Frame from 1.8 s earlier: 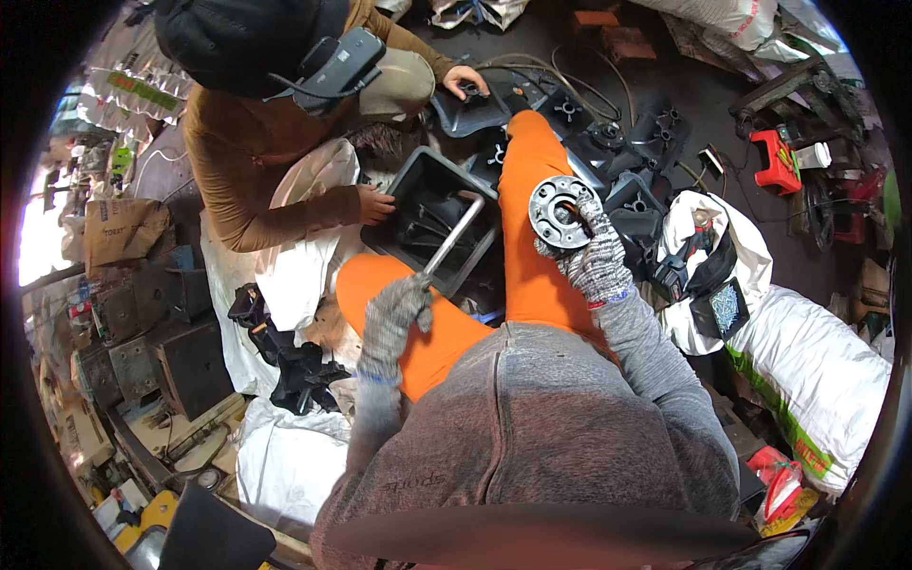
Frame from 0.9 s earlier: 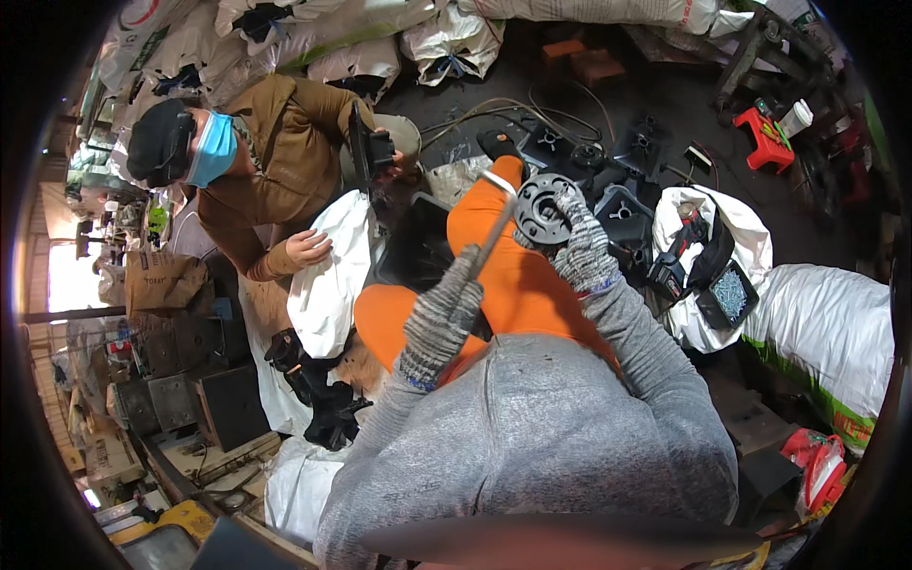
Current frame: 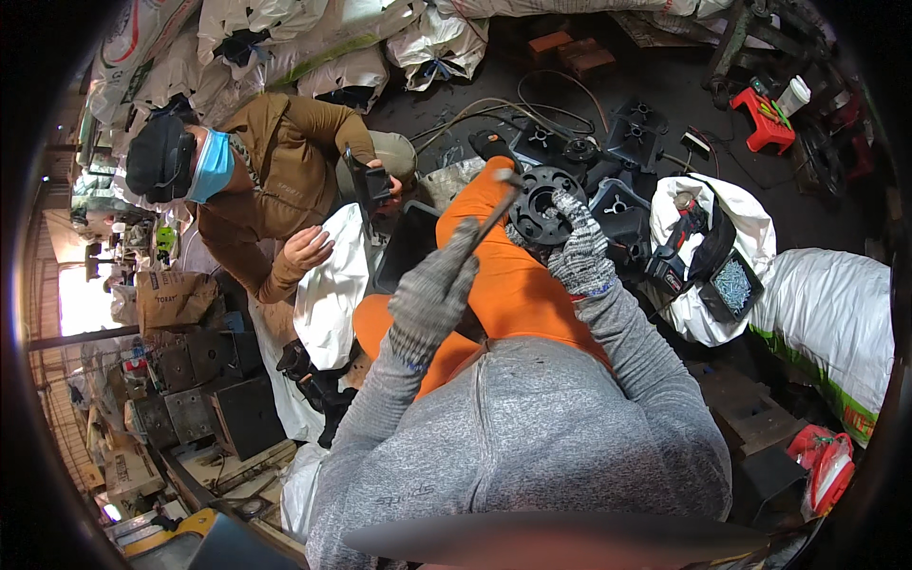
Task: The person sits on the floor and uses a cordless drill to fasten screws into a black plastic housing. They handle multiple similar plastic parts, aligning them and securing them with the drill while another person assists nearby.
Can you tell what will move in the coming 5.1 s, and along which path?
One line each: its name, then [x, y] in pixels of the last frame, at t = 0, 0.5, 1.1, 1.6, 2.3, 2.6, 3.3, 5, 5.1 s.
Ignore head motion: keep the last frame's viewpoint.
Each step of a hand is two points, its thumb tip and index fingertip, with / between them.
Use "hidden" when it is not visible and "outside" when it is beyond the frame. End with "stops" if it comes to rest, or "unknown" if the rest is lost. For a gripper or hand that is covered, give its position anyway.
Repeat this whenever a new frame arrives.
round metal flange with holes: [546, 207] [548, 204] [547, 211] [541, 211] [542, 210] [546, 208] [544, 211] [547, 237] [541, 238]
large L-shaped hex key: [489, 225] [484, 217] [490, 235] [494, 231] [497, 225] [493, 219] [510, 241] [509, 248] [476, 236]
left hand: [469, 263]/[466, 228] [470, 264]/[467, 223] [464, 272]/[468, 233] [470, 269]/[472, 234] [472, 267]/[476, 226] [474, 265]/[475, 225] [490, 280]/[488, 248] [484, 278]/[480, 248] [470, 272]/[463, 241]
right hand: [563, 202]/[546, 188] [567, 196]/[546, 185] [538, 218]/[543, 195] [536, 213]/[537, 194] [538, 215]/[535, 190] [547, 209]/[543, 192] [555, 193]/[541, 186] [564, 221]/[547, 210] [561, 220]/[543, 214]

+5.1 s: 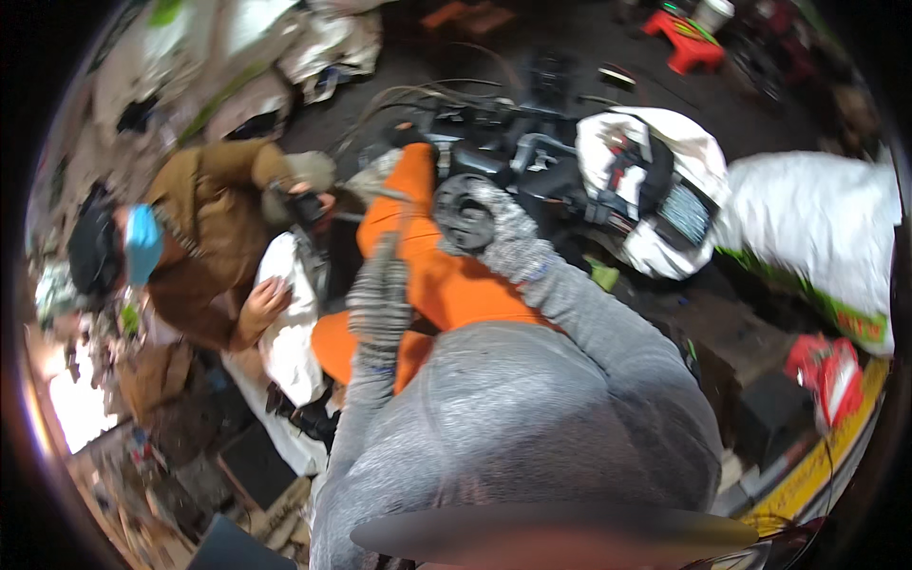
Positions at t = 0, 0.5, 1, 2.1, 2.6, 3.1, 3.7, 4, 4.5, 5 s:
round metal flange with holes: [466, 214] [549, 237] [617, 259] [650, 316] [651, 327] [662, 331] [660, 325] stops
large L-shaped hex key: [399, 228] [454, 177] [616, 216] [664, 278] [682, 303] [686, 280] [673, 314] [676, 293] [696, 312] [698, 301]
left hand: [403, 266]/[388, 237] [451, 204]/[467, 214] [600, 254]/[598, 242] [661, 303]/[651, 293] [670, 317]/[670, 307] [670, 293]/[672, 277] [635, 311]/[672, 303] [644, 298]/[675, 287] [636, 313]/[687, 294] [653, 305]/[685, 289]
right hand: [482, 190]/[463, 188] [481, 277]/[477, 213] [615, 296]/[623, 272] [644, 332]/[653, 325] [652, 329]/[646, 318] [663, 330]/[648, 328] [659, 326]/[647, 315] [655, 321]/[644, 314] [662, 321]/[643, 314] [665, 326]/[651, 317]

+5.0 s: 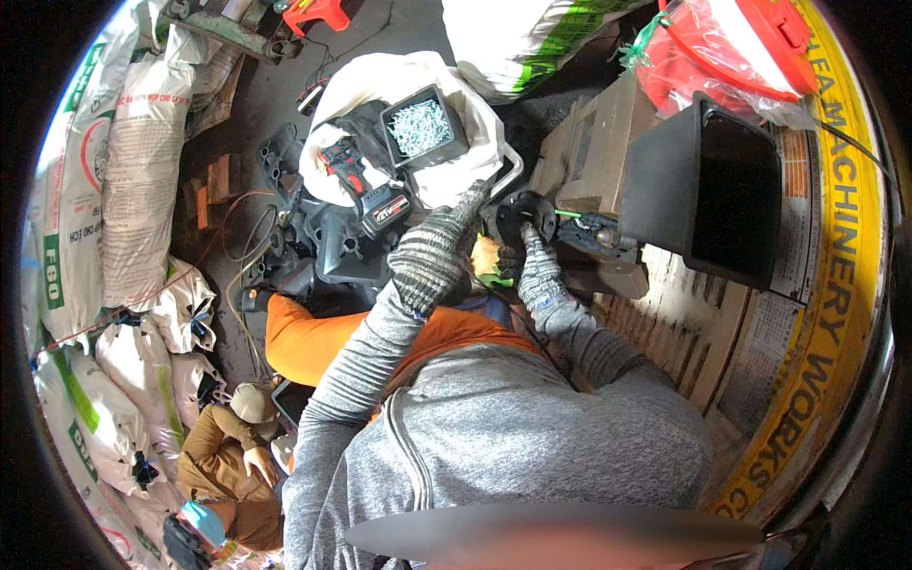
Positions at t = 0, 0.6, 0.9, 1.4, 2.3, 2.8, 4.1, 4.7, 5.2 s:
round metal flange with holes: [526, 218] [525, 219] [524, 216] [523, 214] [519, 213] [520, 215] [287, 380] [274, 434] [297, 424]
large L-shaped hex key: [500, 181] [499, 194] [499, 200] [498, 210] [489, 202] [490, 183] [257, 396] [262, 434] [276, 431]
left hand: [464, 244]/[474, 192] [465, 234]/[470, 185] [456, 222]/[448, 191] [474, 260]/[481, 214] [467, 256]/[475, 199] [476, 233]/[473, 181] [282, 407]/[278, 399] [278, 443]/[285, 427] [293, 436]/[296, 410]
right hand: [525, 221]/[512, 226] [530, 222]/[506, 230] [530, 217]/[499, 231] [521, 219]/[502, 224] [519, 212]/[501, 227] [516, 217]/[507, 226] [295, 387]/[267, 375] [306, 477]/[227, 400] [320, 452]/[263, 409]

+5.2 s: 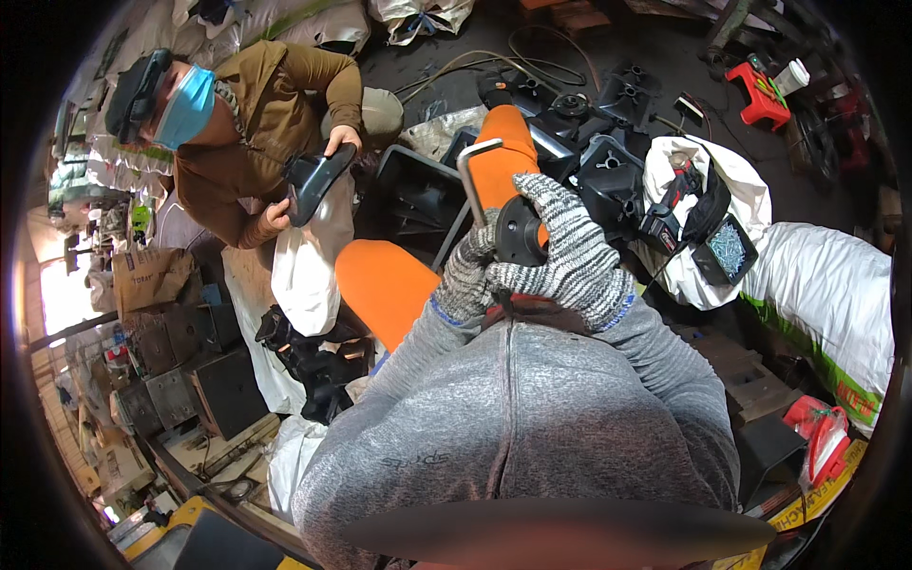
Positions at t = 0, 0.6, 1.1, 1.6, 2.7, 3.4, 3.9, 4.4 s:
round metal flange with holes: [519, 235] [540, 248] [538, 246] [496, 234] [463, 265] [484, 232] [475, 202] [472, 202]
large L-shaped hex key: [472, 197] [510, 211] [514, 201] [319, 362] hidden hidden [447, 207] [446, 206]
left hand: [490, 229]/[517, 221] [503, 234]/[537, 228] [533, 234]/[528, 230] [330, 365]/[333, 365] [396, 414]/[395, 422] [348, 339]/[327, 330] [452, 227]/[437, 210] [452, 226]/[435, 207]
right hand: [501, 280]/[523, 183] [524, 295]/[531, 197] [545, 239]/[524, 206] [505, 194]/[461, 218] [472, 215]/[427, 254] [481, 224]/[485, 216] [470, 193]/[488, 184] [467, 198]/[480, 187]

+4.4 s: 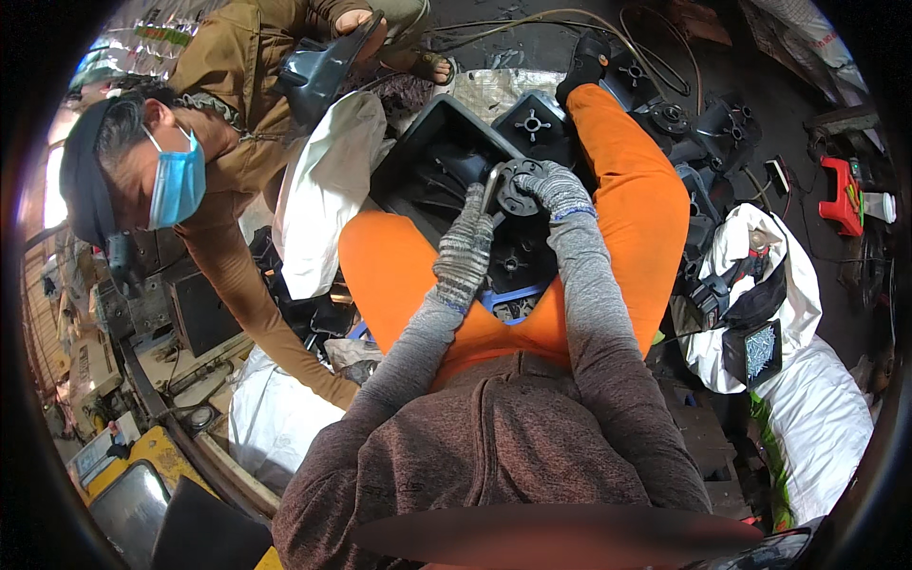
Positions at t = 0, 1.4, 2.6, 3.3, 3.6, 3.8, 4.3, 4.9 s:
round metal flange with holes: [519, 188] [520, 169] [510, 189] [506, 186] [506, 186] [507, 186] [505, 186] hidden
large L-shaped hex key: [489, 192] [503, 168] [493, 187] [484, 171] [486, 177] [493, 180] [488, 186] [400, 199]
left hand: [489, 220]/[475, 188] [500, 193]/[490, 164] [491, 212]/[477, 182] [483, 203]/[469, 171] [486, 212]/[481, 177] [487, 214]/[480, 183] [477, 209]/[467, 178] [407, 232]/[405, 220]
right hand: [516, 183]/[532, 171] [525, 158]/[528, 164] [511, 185]/[522, 162] [511, 183]/[523, 156] [514, 185]/[523, 159] [512, 181]/[522, 158] [508, 180]/[517, 158] [590, 190]/[596, 148]

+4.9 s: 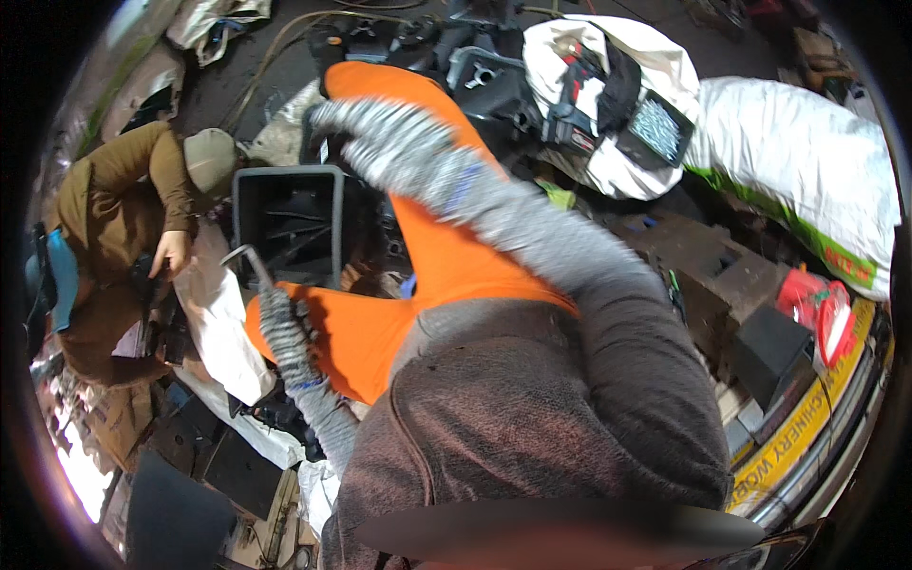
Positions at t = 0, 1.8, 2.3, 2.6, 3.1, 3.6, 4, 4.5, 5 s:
stained grey cloth: [322, 415] [322, 415] [322, 415] [322, 415] [322, 415] [322, 415] [322, 415] [374, 414] [351, 381]
left hand: [281, 291]/[279, 284] [312, 314]/[284, 306] [314, 330]/[301, 306] [432, 271]/[395, 233] [459, 259]/[439, 212] [371, 436]/[383, 448] [389, 410]/[392, 427] [402, 429]/[402, 438] [376, 408]/[373, 408]
right hand: [350, 145]/[328, 113] [312, 357]/[287, 332] [377, 364]/[300, 266] [373, 212]/[363, 217] [454, 66]/[441, 84] [525, 99]/[531, 108] [384, 139]/[389, 133] [373, 410]/[333, 378] [356, 372]/[343, 339]

